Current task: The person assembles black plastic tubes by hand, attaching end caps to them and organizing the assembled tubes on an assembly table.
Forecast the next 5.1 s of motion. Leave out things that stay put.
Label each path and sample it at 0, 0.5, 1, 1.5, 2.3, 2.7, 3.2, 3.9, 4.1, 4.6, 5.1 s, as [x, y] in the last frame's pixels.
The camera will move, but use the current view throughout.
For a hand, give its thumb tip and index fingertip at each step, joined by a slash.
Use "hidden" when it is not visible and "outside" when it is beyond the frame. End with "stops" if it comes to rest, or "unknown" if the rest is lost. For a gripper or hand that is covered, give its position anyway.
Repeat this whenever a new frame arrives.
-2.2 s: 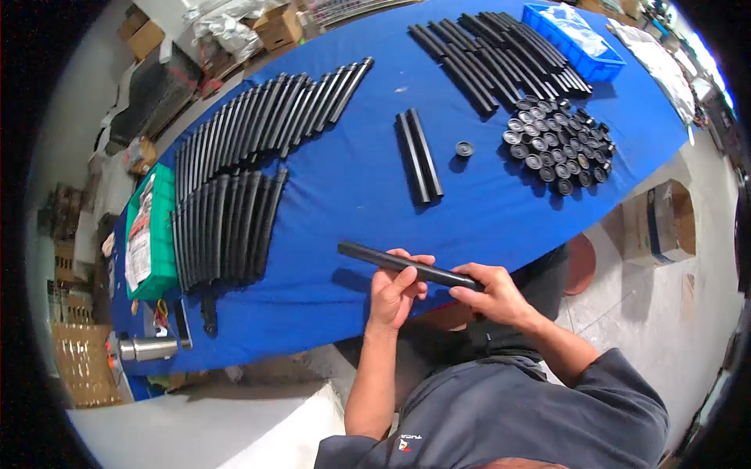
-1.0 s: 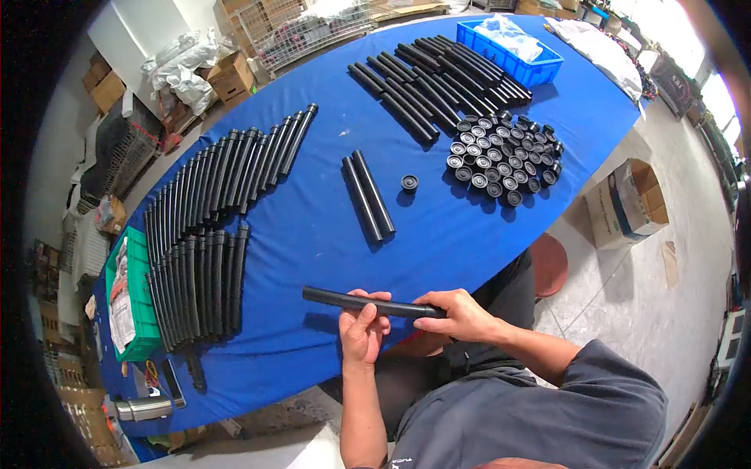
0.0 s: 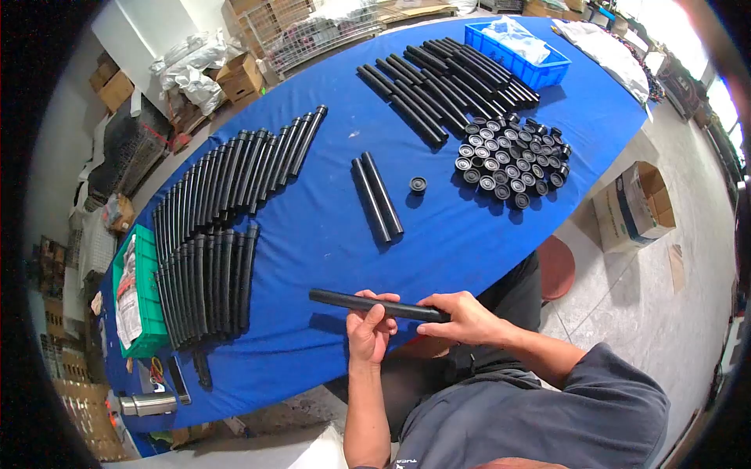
black plastic tube: [378, 306] [374, 302] [391, 304] [291, 201] [261, 159] hidden hidden hidden hidden hidden hidden
black round end cap: [442, 314] [438, 308] [452, 297] [311, 161] [273, 129] hidden hidden hidden hidden hidden hidden
black plastic tube: [372, 200] [372, 200] [372, 200] [372, 200] [372, 200] [372, 200] [343, 213] [331, 315] [344, 319] [375, 309] [376, 308]
left hand: [378, 306]/[373, 293] [377, 304]/[369, 291] [380, 309]/[390, 292] [289, 225]/[276, 211] [262, 168]/[255, 161] [315, 170]/[306, 154] [357, 208]/[332, 191] [334, 325]/[327, 301] [347, 328]/[342, 306] [363, 324]/[346, 312] [369, 305]/[381, 293]
right hand: [424, 325]/[420, 305] [424, 318]/[423, 310] [440, 309]/[437, 303] [446, 229]/[450, 227] [447, 226]/[452, 226] [449, 226]/[453, 226] [448, 227]/[452, 225] [445, 246]/[447, 237] [404, 315]/[394, 265] [410, 312]/[404, 290] [411, 316]/[405, 293]

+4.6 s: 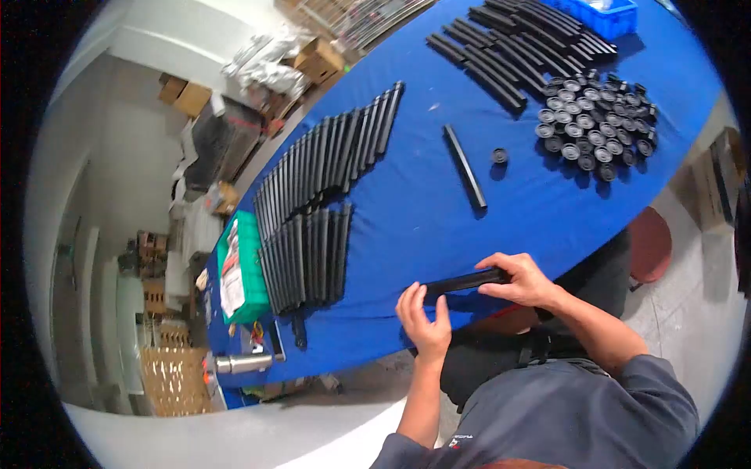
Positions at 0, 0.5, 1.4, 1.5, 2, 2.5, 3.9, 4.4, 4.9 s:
black plastic tube: [455, 284] [455, 283] [434, 280] [434, 279] [440, 280] [455, 295] [473, 313] [437, 301] [456, 299]
black round end cap: [499, 156] [499, 156] [519, 196] [527, 207] stops
left hand: [441, 298]/[423, 287] [446, 281]/[459, 269] [433, 282]/[436, 268] [433, 282]/[437, 267] [436, 284]/[443, 264] [446, 292]/[464, 285] [467, 329]/[462, 311] [415, 295]/[430, 284] [447, 315]/[438, 314]
right hand: [482, 291]/[480, 268] [482, 295]/[479, 271] [522, 211]/[513, 183] [527, 218]/[523, 186] [490, 298]/[479, 260] [480, 304]/[467, 269] [497, 312]/[489, 299] [491, 329]/[466, 277] [485, 302]/[477, 287]

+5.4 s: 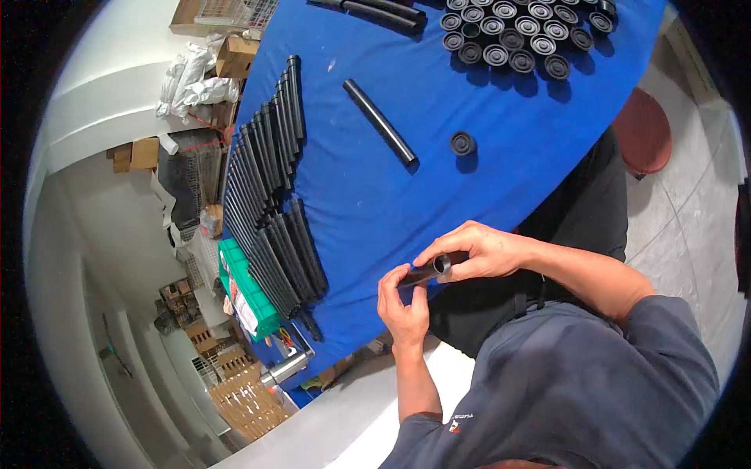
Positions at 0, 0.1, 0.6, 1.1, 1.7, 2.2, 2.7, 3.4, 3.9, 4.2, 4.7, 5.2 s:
black plastic tube: [424, 273] [424, 272] [414, 273] [405, 271] [417, 277] [387, 280] [379, 271] [381, 263] [381, 260] [381, 258] [379, 256] [372, 241]
black round end cap: [462, 144] [462, 144] [462, 144] [462, 144] [462, 144] [462, 144] [436, 227] [442, 231] [444, 231] [443, 233] [440, 230] [434, 217]
left hand: [419, 282]/[405, 271] [420, 279]/[406, 269] [419, 283]/[434, 265] [408, 293]/[401, 272] [435, 292]/[445, 280] [413, 266]/[399, 248] [403, 260]/[393, 246] [407, 254]/[401, 241] [408, 250]/[402, 239] [409, 249]/[405, 238] [406, 248]/[404, 236] [376, 248]/[373, 227]
right hand: [443, 280]/[419, 264] [442, 279]/[420, 262] [434, 279]/[428, 256] [432, 287]/[410, 257] [440, 285]/[419, 261] [451, 197]/[433, 152] [436, 245]/[425, 217] [439, 247]/[430, 226] [442, 248]/[432, 225] [439, 250]/[430, 227] [438, 246]/[432, 225] [429, 236]/[424, 213]

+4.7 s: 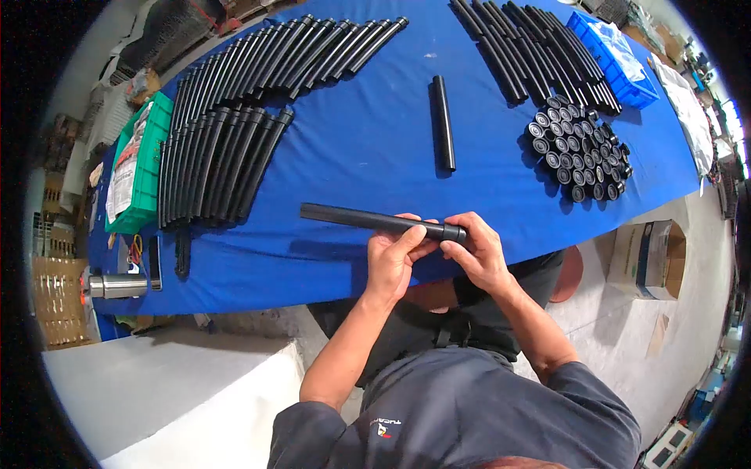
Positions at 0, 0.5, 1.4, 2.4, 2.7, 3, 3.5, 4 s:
black plastic tube: [375, 220] [377, 202] [383, 207] [382, 209] [384, 207] [383, 208] [387, 204] [388, 204]
left hand: [418, 229]/[419, 218] [402, 209]/[405, 190] [390, 205]/[391, 196] [376, 206]/[375, 195] [379, 206]/[379, 194] [375, 206]/[376, 196] [380, 206]/[383, 192] [387, 207]/[387, 192]
right hand: [444, 245]/[449, 226] [446, 232]/[449, 212] [438, 236]/[444, 215] [431, 230]/[436, 207] [432, 233]/[433, 213] [432, 230]/[432, 212] [439, 236]/[441, 215] [438, 234]/[443, 214]

